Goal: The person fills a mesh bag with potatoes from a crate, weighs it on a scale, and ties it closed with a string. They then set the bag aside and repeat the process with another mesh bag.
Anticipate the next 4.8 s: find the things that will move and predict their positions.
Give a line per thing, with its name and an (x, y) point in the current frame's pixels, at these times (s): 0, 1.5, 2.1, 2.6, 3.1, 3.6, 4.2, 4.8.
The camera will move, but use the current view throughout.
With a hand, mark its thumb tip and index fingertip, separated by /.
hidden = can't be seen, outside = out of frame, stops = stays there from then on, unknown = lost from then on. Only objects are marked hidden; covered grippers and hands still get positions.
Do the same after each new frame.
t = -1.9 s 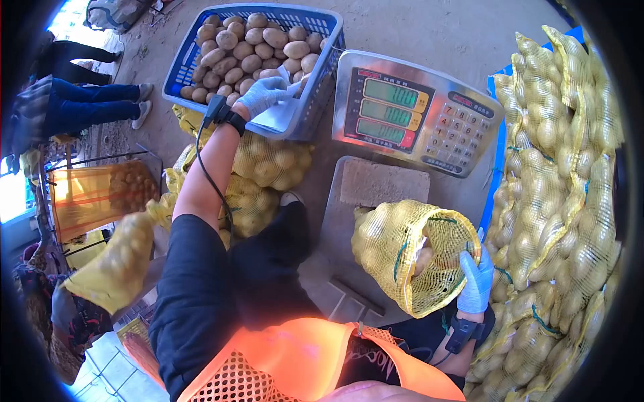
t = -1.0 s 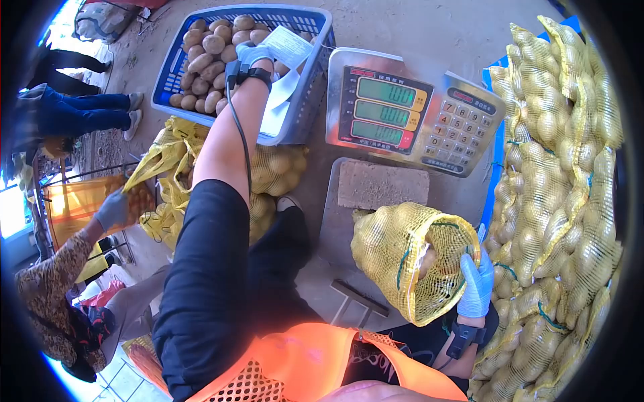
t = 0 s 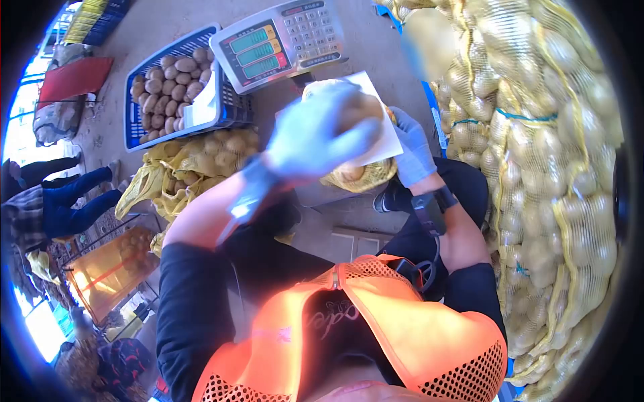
yellow mesh bag of potatoes: (360, 169) (306, 300) (303, 264) (323, 208) (327, 164) (345, 166) (333, 173) (338, 204)
left hand: (335, 130)/(332, 109) (341, 220)/(351, 183) (310, 166)/(316, 155) (275, 113)/(304, 131) (380, 201)/(384, 189) (376, 248)/(376, 237) (334, 111)/(335, 115) (335, 155)/(333, 142)
right hand: (380, 116)/(374, 114) (365, 342)/(367, 310) (446, 255)/(404, 133) (322, 174)/(321, 164) (323, 145)/(320, 147) (313, 165)/(321, 153) (322, 160)/(318, 154) (346, 135)/(326, 155)

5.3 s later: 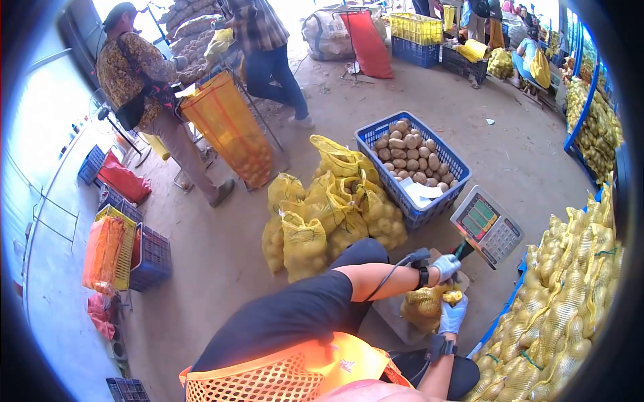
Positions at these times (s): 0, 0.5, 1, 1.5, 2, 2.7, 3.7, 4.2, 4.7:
left hand: (459, 262)/(458, 267) (445, 308)/(449, 305) (457, 281)/(460, 277) (443, 293)/(442, 292) (450, 290)/(451, 291) (447, 308)/(438, 310) unknown
right hand: (445, 297)/(453, 293) (477, 290)/(452, 283) (449, 296)/(449, 292) (455, 290)/(455, 291) (457, 285)/(452, 288) (461, 283)/(458, 284) unknown

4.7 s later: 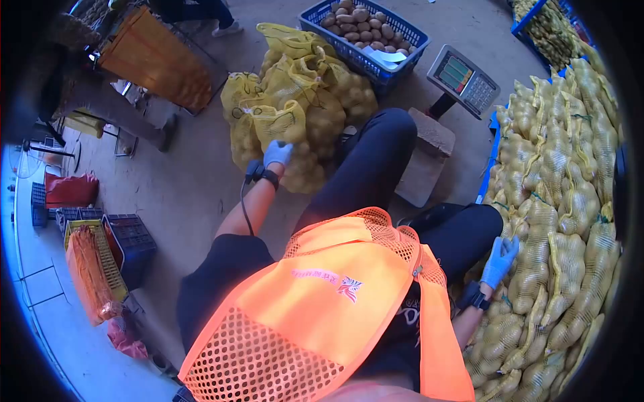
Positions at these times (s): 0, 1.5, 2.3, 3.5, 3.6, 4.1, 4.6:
yellow mesh bag of potatoes: (282, 133) (379, 54) (474, 149) (477, 145) (476, 151) (473, 154) (466, 143)
left hand: (298, 143)/(286, 139) outside (494, 121)/(493, 124) (469, 135)/(469, 125) (461, 159)/(462, 155) (479, 154)/(476, 151) (462, 150)/(468, 140)
right hand: (500, 240)/(516, 236) (475, 216)/(496, 206) (459, 176)/(433, 166) (504, 169)/(490, 174) (488, 158)/(482, 164) (486, 154)/(480, 152) (482, 144)/(470, 143)

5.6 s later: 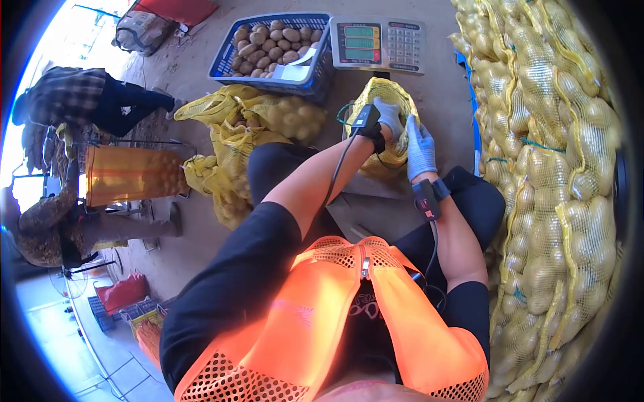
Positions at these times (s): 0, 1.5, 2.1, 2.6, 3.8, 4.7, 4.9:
yellow mesh bag of potatoes: (382, 133) (375, 139) (381, 138) (383, 129) (389, 123) stops
left hand: (401, 125)/(396, 116) (378, 139)/(375, 133) (382, 127)/(374, 116) (322, 49)/(311, 27) (302, 71)/(300, 69) (304, 66)/(300, 63) (300, 60)/(295, 61)
right hand: (410, 116)/(400, 119) (396, 114)/(394, 114) (411, 110)/(404, 110) (442, 94)/(444, 104) (439, 112)/(429, 112) (419, 123)/(422, 115) (419, 120)/(424, 111)

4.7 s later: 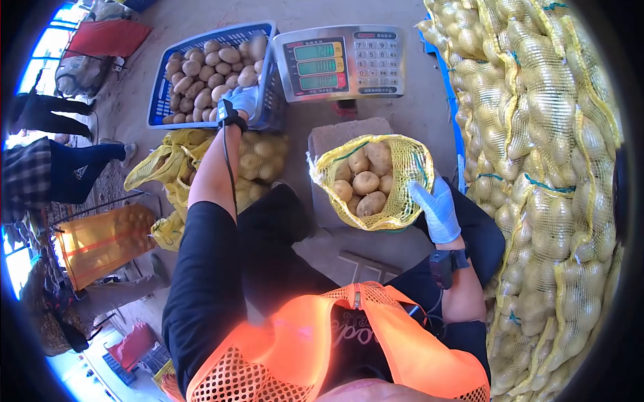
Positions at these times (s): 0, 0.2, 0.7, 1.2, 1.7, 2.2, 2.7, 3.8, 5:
yellow mesh bag of potatoes: (370, 183) (370, 182) (370, 184) (371, 183) (396, 219) (428, 328) (434, 355) (373, 190) (377, 205)
white paper label: (245, 100) (246, 101) (249, 101) (254, 58) (399, 202) hidden hidden hidden hidden
left hand: (251, 95)/(245, 91) (245, 90)/(240, 91) (248, 99)/(244, 91) (274, 100)/(263, 92) (376, 210)/(386, 197) (439, 288)/(465, 254) (447, 312)/(449, 299) (380, 241)/(383, 227) (373, 146)/(373, 151)
right hand: (410, 184)/(411, 166) (410, 180)/(413, 160) (407, 188)/(409, 168) (403, 200)/(404, 178) (422, 211)/(436, 208) (523, 275)/(511, 280) (476, 310)/(488, 299) (348, 163)/(345, 171) (355, 207)/(357, 199)

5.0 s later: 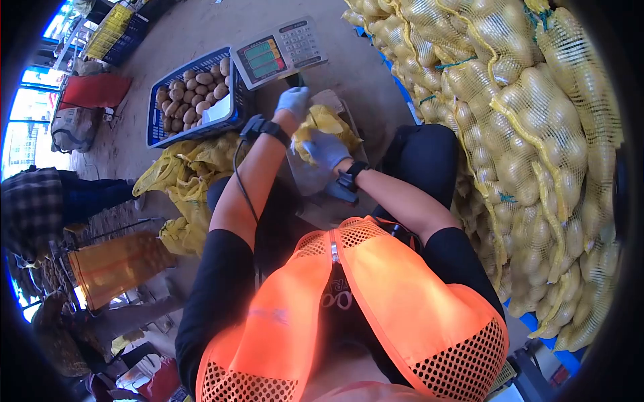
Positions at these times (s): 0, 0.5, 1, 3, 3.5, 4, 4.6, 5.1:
yellow mesh bag of potatoes: (324, 133) (323, 133) (319, 138) (318, 129) (319, 131) (316, 149) hidden hidden
left hand: (309, 94)/(310, 98) (328, 124)/(325, 120) (309, 106)/(310, 107) (315, 127)/(325, 127) (313, 142)/(307, 149) (265, 158)/(286, 160) unknown
right hand: (308, 138)/(310, 136) (315, 115)/(304, 127) (319, 134)/(322, 121) (326, 121)/(323, 119) (307, 114)/(307, 112) (303, 139)/(304, 139) unknown

